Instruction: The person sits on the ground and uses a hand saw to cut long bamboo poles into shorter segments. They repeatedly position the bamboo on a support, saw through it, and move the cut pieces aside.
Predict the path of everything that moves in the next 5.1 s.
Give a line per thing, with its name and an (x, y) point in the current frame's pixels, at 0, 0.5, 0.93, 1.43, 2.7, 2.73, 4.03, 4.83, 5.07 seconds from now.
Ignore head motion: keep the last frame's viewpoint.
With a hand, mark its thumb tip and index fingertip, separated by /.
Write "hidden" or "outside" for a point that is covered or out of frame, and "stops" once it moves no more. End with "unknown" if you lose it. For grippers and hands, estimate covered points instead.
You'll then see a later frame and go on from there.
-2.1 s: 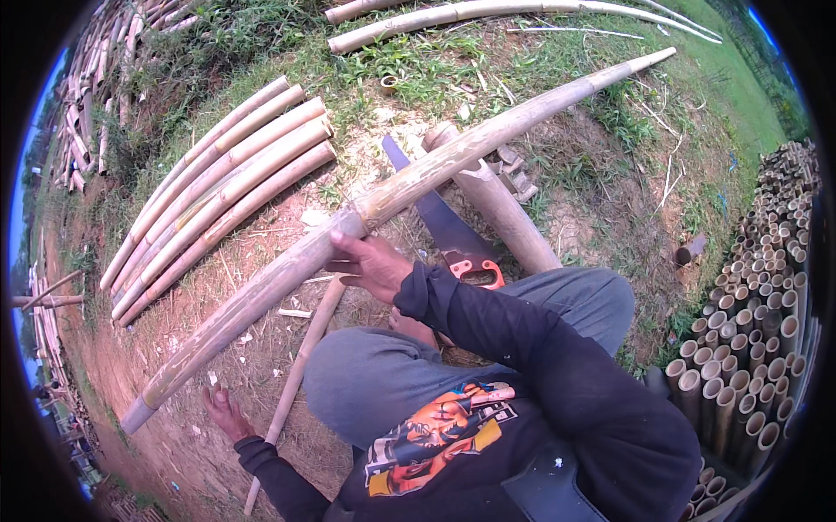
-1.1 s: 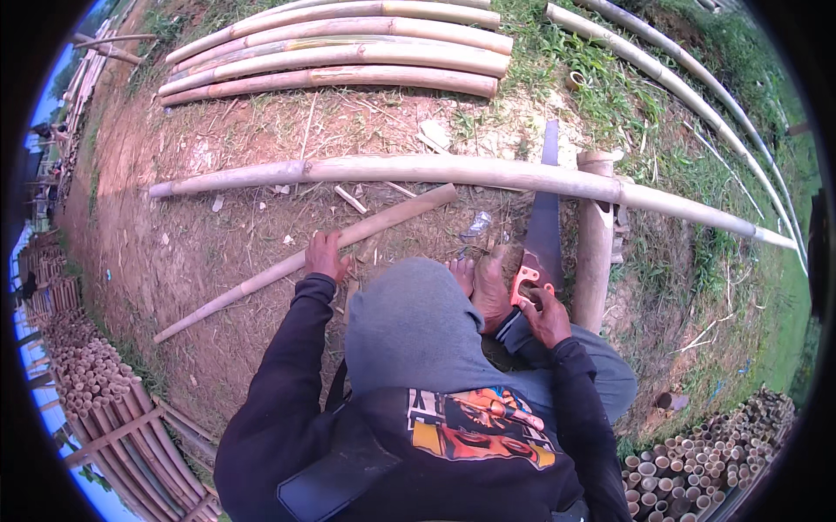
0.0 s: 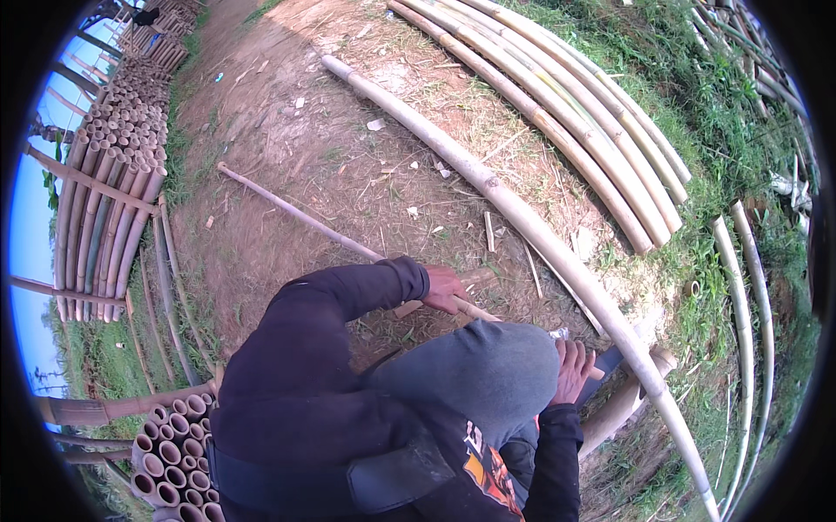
long bamboo pole: (543, 240) (543, 240) (543, 240) (543, 240) (636, 372) (636, 372) (633, 348) (649, 356) (647, 356)
split bamboo strip: (411, 277) (463, 205) (480, 177) (584, 240) (616, 315) (615, 315) (564, 289) (481, 254) (481, 254)
hand saw with orange handle: (605, 365) (605, 365) (605, 365) (605, 365) (588, 486) (600, 471) (641, 396) (637, 392) (638, 390)
left hand: (450, 312)/(459, 302) (519, 290)/(536, 274) (543, 266)/(559, 252) (578, 283)/(587, 266) (567, 294)/(587, 267) (567, 294)/(587, 267) (531, 285)/(548, 266) (573, 297)/(590, 281) (571, 299)/(584, 281)
right hand: (548, 363)/(564, 341) (584, 374)/(607, 352) (608, 353)/(627, 328) (614, 337)/(631, 319) outside/(556, 521) (537, 516)/(560, 514) (600, 431)/(617, 433) stops

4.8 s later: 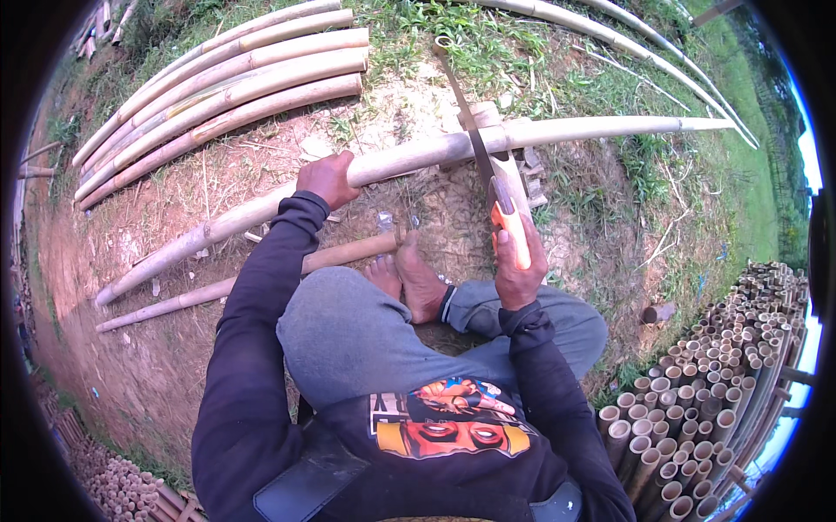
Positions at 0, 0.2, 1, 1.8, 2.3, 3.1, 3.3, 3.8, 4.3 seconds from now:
hand saw with orange handle: (486, 167) (482, 165) (497, 215) (481, 150) (477, 136) (508, 223) (498, 197) (509, 231) (518, 254)
right hand: (502, 234)/(516, 215) (499, 228)/(514, 209) (515, 284)/(530, 262) (501, 211)/(514, 190) (500, 193)/(509, 174) (531, 300)/(542, 278) (525, 264)/(539, 240) (529, 300)/(543, 275) (533, 325)/(551, 297)

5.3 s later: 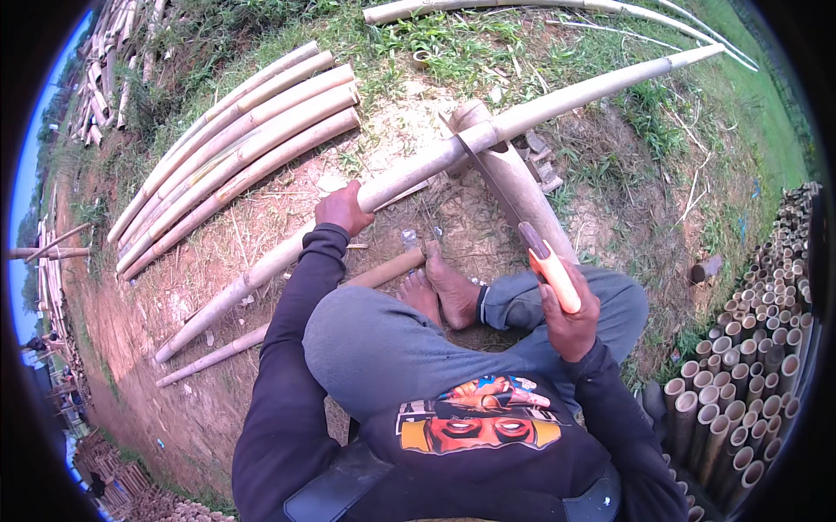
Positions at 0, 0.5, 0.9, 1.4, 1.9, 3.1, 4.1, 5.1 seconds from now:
hand saw with orange handle: (512, 211) (495, 188) (461, 132) (461, 133) (469, 145) (458, 132) (467, 143) (484, 172)
right hand: (540, 283)/(555, 252) (525, 250)/(537, 222) (486, 181)/(494, 161) (486, 183)/(497, 161) (496, 197)/(507, 172) (481, 176)/(491, 154) (490, 189)/(500, 166) (508, 220)/(516, 199)

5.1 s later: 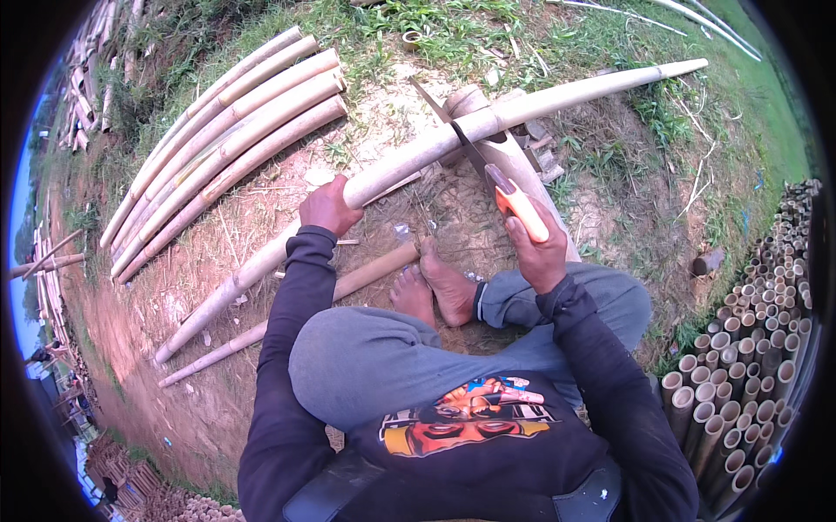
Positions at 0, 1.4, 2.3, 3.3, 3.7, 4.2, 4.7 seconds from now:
long bamboo pole: (408, 158) (574, 92) (605, 87) (343, 217) (295, 249) (277, 265) (277, 265)
hand saw with orange handle: (481, 164) (466, 203) stops
bamboo segment: hidden (222, 196) (207, 106) stops
left hand: (358, 212)/(344, 190) (187, 207)/(193, 221) (472, 149)/(455, 116) (275, 273)/(276, 293) (255, 274)/(262, 273) (318, 308)/(311, 289) (350, 269)/(329, 245)
right hand: (507, 217)/(515, 194) (402, 143)/(382, 97) (493, 289)/(497, 271) (509, 255)/(510, 240) (509, 250)/(507, 238) (483, 267)/(476, 249) (473, 193)/(444, 163)

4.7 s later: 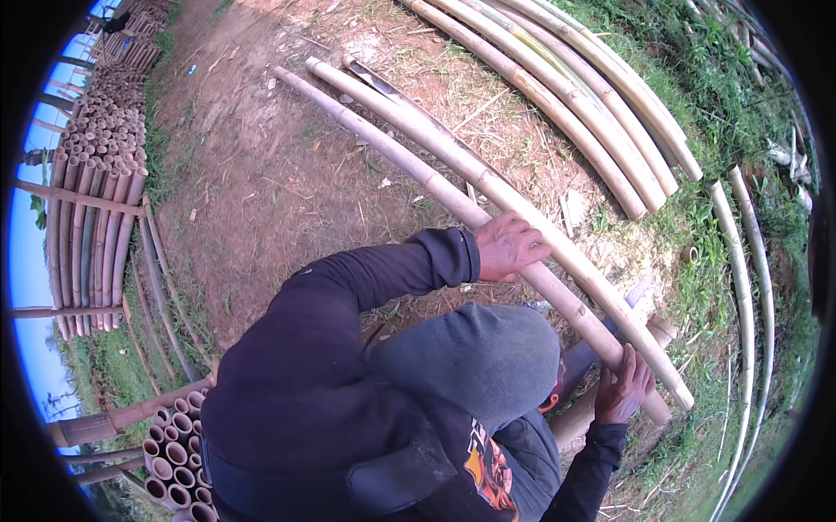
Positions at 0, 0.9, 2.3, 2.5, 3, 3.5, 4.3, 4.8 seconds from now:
long bamboo pole: (512, 202) (598, 298) (583, 236) (579, 242) (577, 241) (576, 241) (567, 263) (559, 250)
split bamboo strip: (477, 219) (606, 294) (590, 233) (583, 237) (577, 232) (570, 228) (563, 177) (552, 165)
hand saw with orange handle: (581, 356) (581, 356) (603, 396) (586, 481) (649, 433) (658, 420) (636, 419) (646, 422)
left hand: (518, 276)/(541, 255) (552, 259)/(571, 241) (544, 223)/(565, 197) (541, 228)/(562, 202) (538, 230)/(558, 204) (537, 229)/(557, 203) (555, 202)/(560, 173) (632, 343)/(650, 324)
right hand: (604, 365)/(628, 342) (633, 350)/(648, 333) (560, 445)/(559, 438) outside/(555, 519) (613, 468)/(630, 462) (625, 458)/(639, 449) (604, 459)/(615, 451) (607, 463)/(621, 458)

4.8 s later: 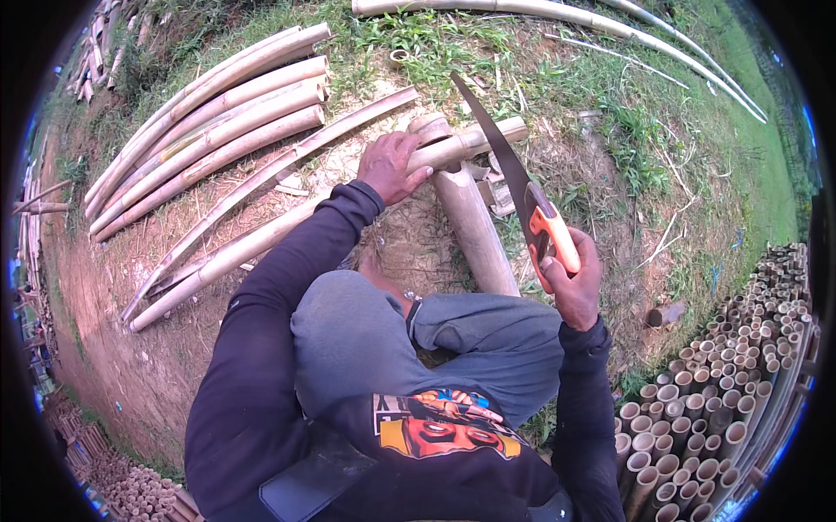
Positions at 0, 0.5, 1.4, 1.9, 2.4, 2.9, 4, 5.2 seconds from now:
long bamboo pole: (307, 214) (322, 201) (319, 202) (317, 202) stops
hand saw with orange handle: (519, 185) (517, 178) (512, 176) (501, 151) (510, 171) (497, 146) (496, 140) (520, 191)
left hand: (426, 169)/(416, 140) (471, 136)/(457, 130) (474, 133)/(454, 131) (445, 154)/(432, 119) (405, 179)/(395, 158) stops
right hand: (546, 255)/(556, 231) (548, 234)/(556, 212) (544, 234)/(552, 213) (522, 204)/(530, 193) (543, 239)/(545, 238) (524, 202)/(530, 206) (526, 193)/(530, 194) (548, 251)/(551, 251)

